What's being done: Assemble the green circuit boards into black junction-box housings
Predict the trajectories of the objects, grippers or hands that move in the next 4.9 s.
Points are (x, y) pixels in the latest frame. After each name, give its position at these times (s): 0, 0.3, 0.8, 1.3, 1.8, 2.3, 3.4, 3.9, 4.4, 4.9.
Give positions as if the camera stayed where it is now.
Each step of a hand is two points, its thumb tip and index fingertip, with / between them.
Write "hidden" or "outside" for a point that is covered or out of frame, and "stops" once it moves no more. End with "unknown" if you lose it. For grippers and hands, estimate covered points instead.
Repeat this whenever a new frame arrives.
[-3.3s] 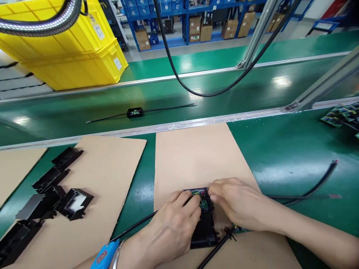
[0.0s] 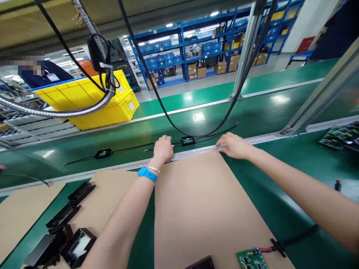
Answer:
green circuit board with cables: (188, 140) (142, 166) stops
black junction-box housing: (188, 140) (142, 166) stops
green circuit board with cables: (252, 261) (253, 265) outside outside (215, 260) (214, 257) (207, 243) (225, 254) (225, 252) (223, 248)
black junction-box housing: (201, 265) (201, 265) outside outside (209, 266) (218, 266) (208, 250) (225, 258) (228, 257) (227, 253)
left hand: (175, 144)/(172, 139) (177, 201)/(176, 191) (221, 253)/(224, 244) (216, 268)/outside outside/(212, 243) outside/(213, 242) (194, 258)/(202, 263) outside/(217, 258) outside/(227, 268) outside/(227, 266)
right hand: (222, 149)/(219, 149) (265, 268)/(259, 262) outside (233, 258)/(220, 259) (234, 258)/(228, 262) (225, 245)/(222, 253) outside outside/(219, 242) outside/(225, 246) (256, 256)/(245, 266)

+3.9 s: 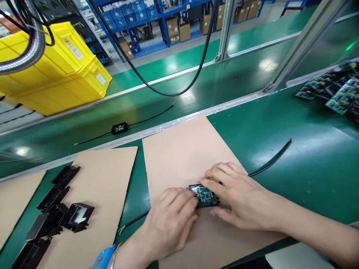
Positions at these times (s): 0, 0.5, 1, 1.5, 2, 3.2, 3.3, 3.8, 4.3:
green circuit board with cables: (204, 195) (206, 195) (204, 193) (203, 193) (202, 191) (206, 189) (204, 195) (185, 136) (129, 123)
black junction-box housing: (204, 197) (207, 196) (205, 193) (203, 192) (204, 192) (210, 193) (205, 196) (185, 136) (129, 123)
left hand: (191, 212)/(199, 200) (195, 211)/(208, 205) (192, 215)/(208, 204) (197, 219)/(209, 207) (194, 212)/(213, 201) (200, 215)/(211, 190) (185, 211)/(196, 187) (152, 143)/(153, 146) (142, 195)/(144, 183)
right hand: (212, 206)/(200, 189) (217, 209)/(206, 190) (229, 192)/(221, 200) (223, 195)/(222, 201) (222, 191)/(219, 195) (223, 188)/(217, 190) (230, 187)/(220, 181) (218, 121)/(216, 125) (188, 135)/(184, 134)

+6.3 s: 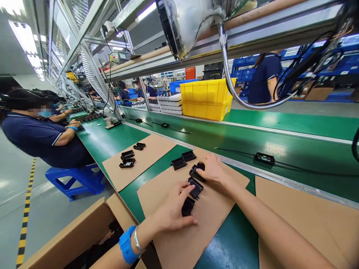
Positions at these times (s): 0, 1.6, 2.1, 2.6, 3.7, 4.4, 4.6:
black junction-box housing: (197, 172) (355, 242) (335, 236) (320, 232) stops
black junction-box housing: (195, 188) hidden hidden outside stops
black junction-box housing: (188, 204) hidden hidden outside stops
black junction-box housing: (186, 211) hidden hidden outside stops

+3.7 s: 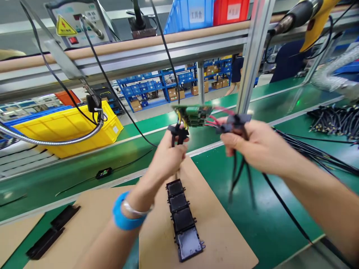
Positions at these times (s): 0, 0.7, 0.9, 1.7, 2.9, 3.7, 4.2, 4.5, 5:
black junction-box housing: (175, 188) (175, 188) (175, 188) (175, 188) (175, 188) (177, 191) (175, 203) (174, 201) (174, 200)
green circuit board with cables: (192, 114) (197, 200) (200, 195) (211, 224) (169, 188) (171, 184) (169, 195) stops
green circuit board with cables: hidden (197, 213) (195, 206) (203, 230) (178, 216) stops
green circuit board with cables: hidden (199, 235) (200, 230) (208, 249) hidden hidden hidden hidden hidden
left hand: (188, 146)/(184, 132) (202, 235)/(203, 239) (197, 232)/(198, 237) (197, 252)/(200, 247) (167, 188)/(165, 193) (168, 193)/(170, 182) (164, 204)/(166, 189) (162, 195)/(163, 202) (165, 190)/(166, 202)
right hand: (220, 138)/(215, 133) (196, 201)/(198, 203) (198, 203)/(195, 200) (213, 229)/(209, 231) (176, 182)/(180, 185) (174, 179)/(172, 183) (174, 195)/(175, 195) stops

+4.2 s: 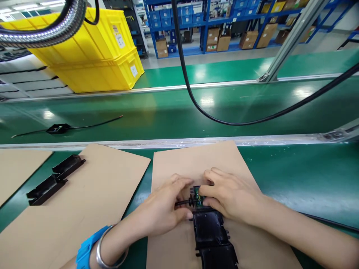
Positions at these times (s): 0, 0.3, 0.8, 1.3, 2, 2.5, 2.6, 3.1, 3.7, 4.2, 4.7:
black junction-box housing: (199, 202) (200, 200) (203, 200) (204, 202) (214, 199) (214, 199) (214, 200) (215, 200) (223, 203) (227, 202) (222, 205)
green circuit board with cables: (199, 197) (205, 201) (216, 206) (215, 206) (234, 209) (223, 208) (222, 210) (223, 207) (243, 213) (246, 211) (231, 210)
left hand: (189, 211)/(196, 186) (190, 196)/(189, 207) (196, 190)/(194, 209) (192, 197)/(191, 211) (203, 221)/(216, 207) (206, 221)/(212, 207) (207, 222)/(212, 209) (206, 221)/(206, 214) (203, 216)/(217, 207) (203, 214)/(221, 192) (208, 213)/(220, 199)
right hand: (206, 199)/(208, 200) (206, 197)/(209, 201) (210, 199)/(208, 200) (211, 197)/(209, 205) (215, 217)/(211, 194) (236, 200)/(231, 193) (242, 195)/(233, 196) (236, 194)/(234, 203) (231, 199)/(225, 196) (233, 195)/(226, 197) (234, 197)/(226, 198)

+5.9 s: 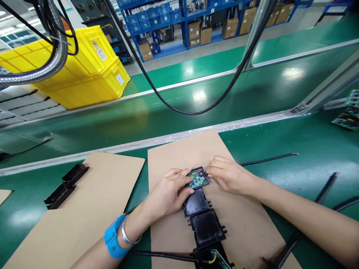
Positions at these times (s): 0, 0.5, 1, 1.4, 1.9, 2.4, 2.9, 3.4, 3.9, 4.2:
black junction-box housing: (197, 179) (179, 122) (142, 133) stops
black junction-box housing: (196, 203) (196, 203) (187, 166) (188, 199) (187, 200) (186, 200) (184, 197) stops
green circuit board with cables: (197, 179) (180, 122) (142, 133) stops
green circuit board with cables: (220, 259) (220, 259) (220, 259) (208, 219) (189, 193) (188, 194) (187, 194) (189, 194) (186, 196) (186, 193)
left hand: (192, 189)/(195, 179) (177, 133)/(177, 119) (189, 178)/(190, 160) (206, 232)/(207, 233) (194, 199)/(190, 198) (184, 205)/(183, 183) (173, 199)/(175, 204) (174, 190)/(174, 200) (176, 190)/(176, 198) (170, 195)/(174, 203)
right hand: (212, 173)/(208, 177) (195, 118)/(193, 119) outside/(233, 259) (221, 224)/(228, 237) (198, 199)/(188, 194) (196, 190)/(191, 191) (193, 190)/(190, 194) (192, 188)/(190, 192) (189, 195)/(191, 198) (190, 193)/(189, 198)

